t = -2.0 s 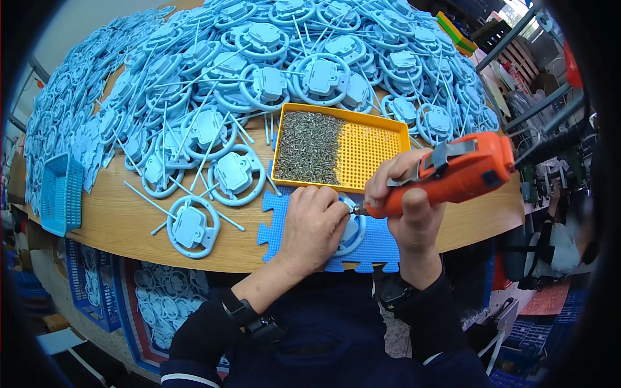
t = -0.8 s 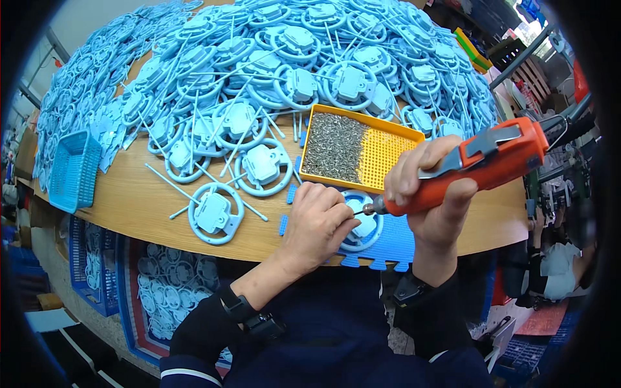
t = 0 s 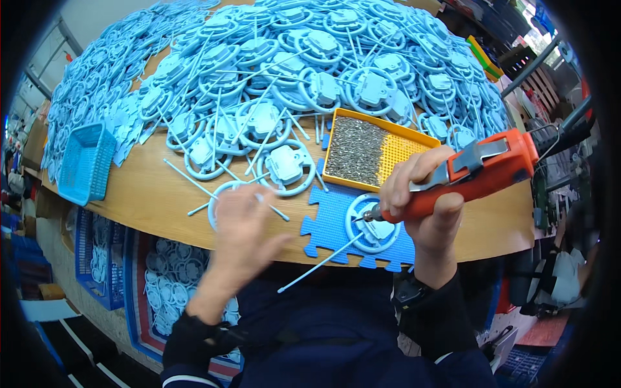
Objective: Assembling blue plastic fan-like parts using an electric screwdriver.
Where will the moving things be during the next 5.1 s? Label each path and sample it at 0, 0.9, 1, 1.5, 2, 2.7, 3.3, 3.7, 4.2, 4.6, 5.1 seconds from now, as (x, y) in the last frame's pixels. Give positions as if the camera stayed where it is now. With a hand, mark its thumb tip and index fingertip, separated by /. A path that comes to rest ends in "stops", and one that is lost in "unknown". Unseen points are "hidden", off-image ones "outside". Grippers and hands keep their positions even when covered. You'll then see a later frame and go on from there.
orange electric screwdriver: (463, 176) (493, 195) (493, 192) (483, 173) (487, 135) (486, 131) (495, 134) (492, 181) (470, 186) (479, 163) (478, 123)
blue plastic ring part with rod: (234, 206) (375, 218) (375, 216) (375, 217) (218, 282) hidden hidden hidden hidden hidden hidden
blue plastic ring part with rod: (286, 167) (286, 167) (286, 167) (286, 167) (286, 167) (286, 167) (283, 197) (366, 217) (366, 218) (333, 222) (257, 235)
left hand: (284, 236)/(275, 197) (374, 238)/(368, 196) (374, 238)/(368, 198) (374, 239)/(369, 201) (339, 284)/(342, 238) (248, 281)/(240, 254) (289, 217)/(281, 179) (375, 239)/(373, 200) (377, 239)/(375, 201) (337, 244)/(336, 203) (264, 166)/(268, 121)
right hand: (463, 204)/(417, 170) (499, 224)/(454, 181) (499, 221)/(453, 180) (468, 197)/(435, 169) (466, 130)/(467, 120) (469, 121)/(467, 120) (477, 124)/(472, 123) (487, 195)/(458, 170) (434, 202)/(424, 180) (461, 179)/(442, 158) (461, 115)/(460, 114)

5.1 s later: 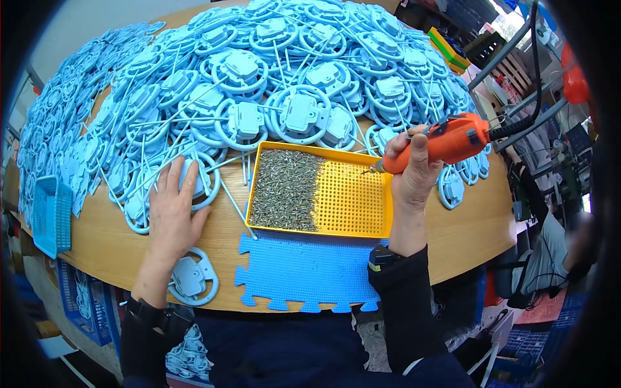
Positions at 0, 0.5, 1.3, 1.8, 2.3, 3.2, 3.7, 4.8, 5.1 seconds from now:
orange electric screwdriver: (440, 144) (434, 143) (425, 293) (409, 296) (411, 264) (474, 213) (433, 149) (448, 153) (446, 153)
blue plastic ring part with rod: (192, 276) (192, 276) (192, 276) (192, 276) (186, 297) hidden hidden hidden hidden
blue plastic ring part with rod: (192, 181) (208, 272) (304, 275) (303, 274) (250, 295) hidden hidden hidden hidden
blue plastic ring part with rod: (161, 183) (161, 183) (161, 183) (161, 183) (161, 183) (176, 178) (176, 216) (316, 277) (318, 274)
left hand: (201, 212)/(194, 166) (228, 291)/(204, 245) (311, 289)/(300, 251) (311, 289)/(302, 254) (252, 312)/(236, 277) (176, 207)/(155, 175) (178, 233)/(167, 199) (305, 304)/(305, 271) (315, 296)/(310, 258)
right hand: (416, 137)/(416, 133) (411, 133)/(414, 132) (395, 328)/(381, 269) (363, 329)/(359, 271) (345, 303)/(349, 265) (427, 214)/(416, 194) (400, 150)/(405, 136) (427, 144)/(423, 141) (425, 142)/(422, 141)

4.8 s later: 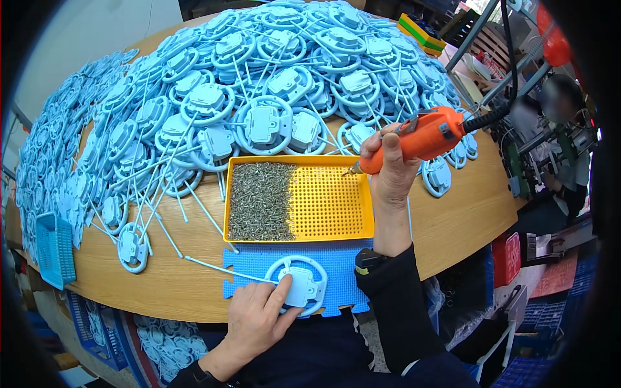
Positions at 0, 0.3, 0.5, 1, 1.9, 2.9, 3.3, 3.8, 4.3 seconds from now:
orange electric screwdriver: (415, 141) (413, 141) (436, 144) (401, 266) (382, 273) (453, 313) (373, 290) (353, 291) (373, 262)
blue plastic ring part with rod: (297, 285) (297, 282) (296, 281) (294, 281) (291, 278) (293, 293) (319, 290) (315, 297) (312, 303)
left hand: (294, 312)/(288, 280) (302, 303)/(289, 267) (307, 298)/(291, 260) (311, 290)/(292, 256) (310, 291)/(293, 256) (303, 306)/(307, 296) (294, 306)/(296, 291) (300, 298)/(293, 279) (306, 289)/(301, 265)
right hand: (388, 136)/(388, 133) (386, 134)/(386, 133) (415, 139)/(408, 131) (378, 304)/(352, 249) (325, 307)/(327, 253) (413, 373)/(366, 306) (311, 340)/(322, 291) (304, 336)/(309, 291) (322, 305)/(330, 252)

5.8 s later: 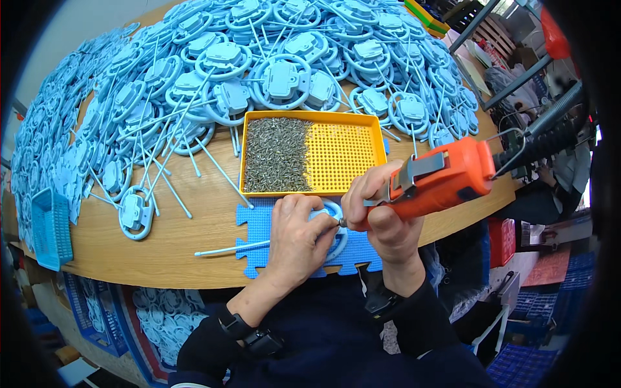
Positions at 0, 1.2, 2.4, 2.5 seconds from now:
orange electric screwdriver: (427, 182) (447, 117) (469, 120) (471, 127)
blue plastic ring part with rod: (136, 212) (142, 206) (310, 226) (311, 225)
left hand: (333, 230)/(330, 224) (155, 225)/(143, 193) (321, 246)/(306, 206) (321, 246)/(307, 206)
right hand: (379, 218)/(370, 184) (425, 112)/(417, 107) (461, 116)/(436, 103) (463, 129)/(432, 111)

